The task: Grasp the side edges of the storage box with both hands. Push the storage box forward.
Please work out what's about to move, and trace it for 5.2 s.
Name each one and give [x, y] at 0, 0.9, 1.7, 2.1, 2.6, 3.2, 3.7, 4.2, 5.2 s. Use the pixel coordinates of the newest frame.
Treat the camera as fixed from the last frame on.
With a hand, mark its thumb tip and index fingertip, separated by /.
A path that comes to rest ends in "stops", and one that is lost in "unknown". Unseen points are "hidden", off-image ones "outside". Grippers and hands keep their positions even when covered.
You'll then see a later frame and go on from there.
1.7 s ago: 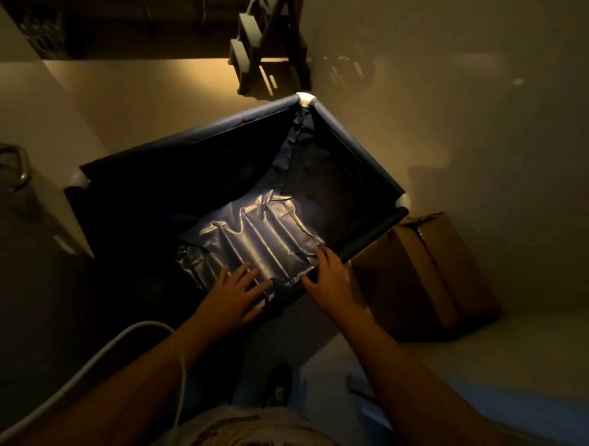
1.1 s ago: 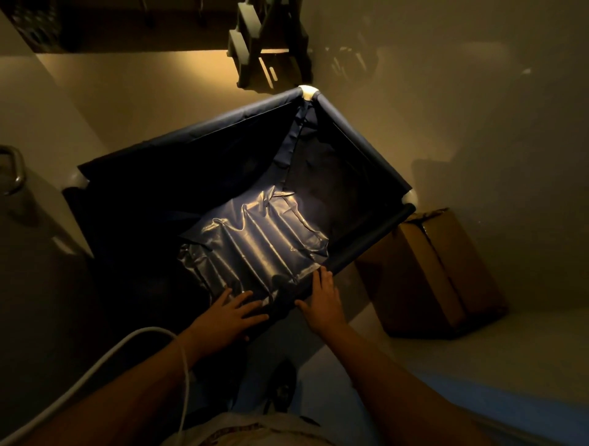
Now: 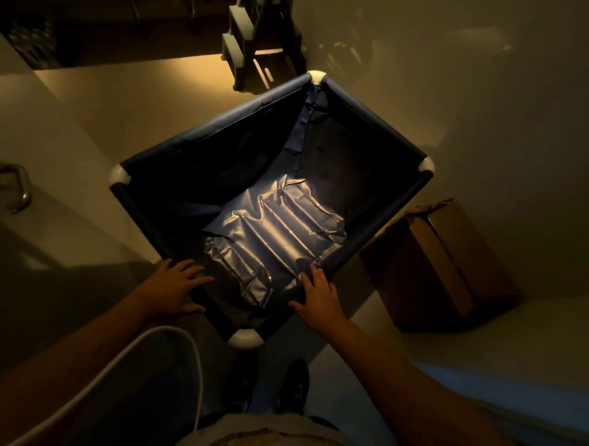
dark blue fabric storage cart: [269, 198] [269, 191] [280, 150] [289, 129] [291, 110] [273, 90] [254, 81] [244, 70] [243, 38]
left hand: [203, 311]/[210, 280] [220, 295]/[219, 273] [261, 248]/[264, 235] [259, 216]/[259, 205] [283, 205]/[277, 188] [255, 183]/[249, 174] [255, 170]/[248, 165] [250, 156]/[246, 150] [246, 121]/[240, 116]
right hand: [292, 301]/[305, 272] [299, 292]/[310, 269] [313, 273]/[316, 256] [335, 240]/[334, 226] [354, 207]/[346, 199] [322, 179]/[319, 174] [314, 164]/[307, 156] [304, 143]/[304, 139] [308, 106]/[301, 104]

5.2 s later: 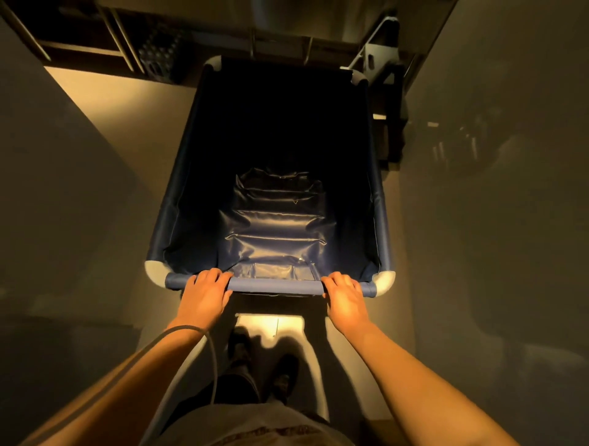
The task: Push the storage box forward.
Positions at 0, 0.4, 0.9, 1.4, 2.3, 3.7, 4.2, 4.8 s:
dark blue fabric storage cart: [278, 177] [276, 153] [266, 119] [262, 101] [269, 66] [249, 20] [243, 15] [228, 17]
left hand: [230, 291]/[228, 277] [235, 268]/[229, 260] [242, 222]/[235, 215] [245, 201]/[235, 198] [253, 155]/[247, 151] [241, 96]/[235, 98] [251, 92]/[242, 94] [257, 93]/[251, 93]
right hand: [330, 294]/[323, 284] [339, 271]/[328, 258] [318, 217]/[324, 209] [314, 195]/[321, 194] [316, 146]/[322, 145] [300, 86]/[307, 88] [305, 79]/[307, 78] [304, 65]/[301, 61]

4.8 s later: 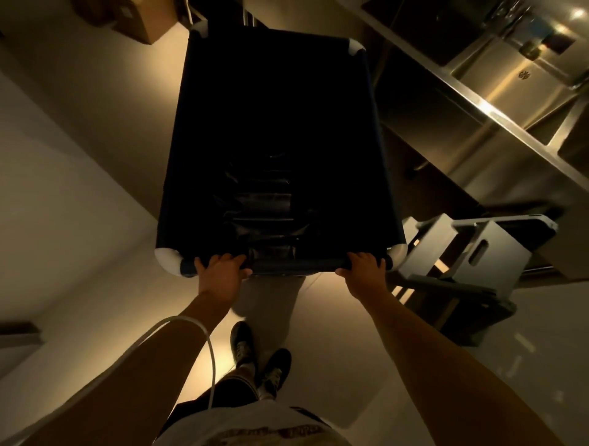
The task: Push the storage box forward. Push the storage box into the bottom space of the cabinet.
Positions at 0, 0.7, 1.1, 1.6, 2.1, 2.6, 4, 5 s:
dark blue fabric storage cart: [278, 152] [272, 113] [270, 94] [256, 87] [235, 73] [220, 54] outside outside
left hand: [245, 269]/[244, 258] [256, 227]/[250, 222] [261, 205]/[254, 201] [266, 197]/[258, 192] [263, 182]/[255, 177] [251, 157]/[243, 156] [192, 73]/[184, 77] [145, 24]/[139, 29]
right hand: [338, 268]/[344, 253] [339, 220]/[344, 207] [339, 188]/[341, 180] [337, 169]/[338, 160] [330, 150]/[330, 140] [314, 127]/[314, 118] [246, 42]/[245, 38] outside

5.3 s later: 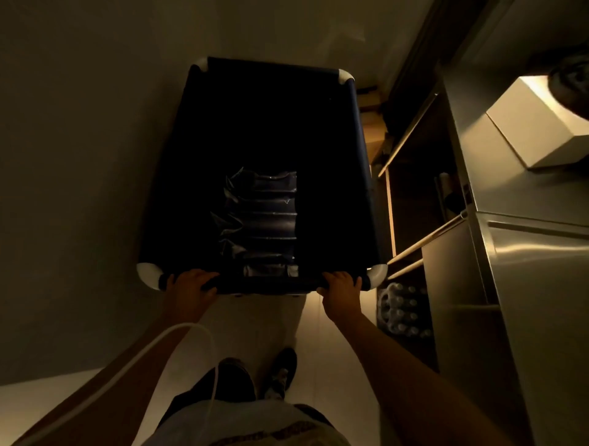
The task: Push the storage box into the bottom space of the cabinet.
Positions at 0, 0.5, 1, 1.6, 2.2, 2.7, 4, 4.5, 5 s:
dark blue fabric storage cart: [267, 177] [261, 142] [257, 102] [266, 74] [280, 46] [281, 39] [272, 71] [262, 92] [251, 107]
left hand: [218, 286]/[218, 277] [219, 242]/[224, 236] [220, 194]/[225, 186] [221, 155]/[227, 149] [231, 117]/[236, 112] [232, 111]/[237, 106] [202, 138]/[211, 133] [186, 155]/[190, 154] [170, 175]/[176, 169]
right hand: [322, 286]/[323, 271] [321, 242]/[321, 230] [312, 193]/[313, 185] [307, 162]/[307, 160] [311, 125]/[309, 126] [309, 119]/[309, 118] [281, 165]/[282, 165] [261, 193]/[263, 191] [245, 213]/[249, 210]

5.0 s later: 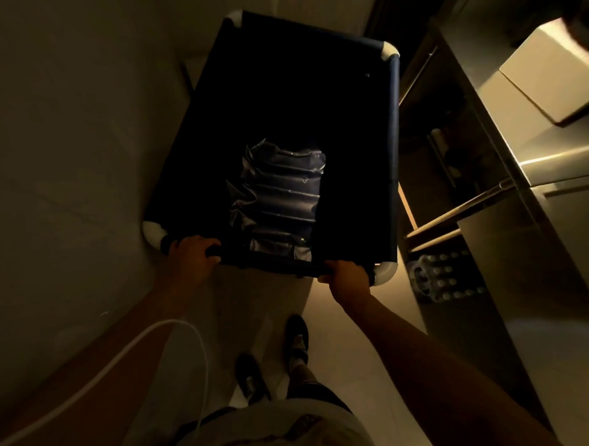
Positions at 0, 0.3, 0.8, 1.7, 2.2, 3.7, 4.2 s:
dark blue fabric storage cart: [290, 147] [285, 158] [277, 161] [256, 160] [255, 146] [233, 36] [229, 7]
left hand: [219, 258]/[218, 244] [221, 270]/[218, 256] [228, 283]/[224, 269] [239, 294]/[233, 282] [236, 279]/[230, 268] [217, 145]/[213, 139] [211, 111]/[208, 107]
right hand: [322, 274]/[321, 267] [326, 284]/[324, 274] [335, 284]/[331, 274] [346, 271]/[339, 260] [341, 256]/[334, 248] [305, 132]/[302, 127] [295, 102]/[292, 100]

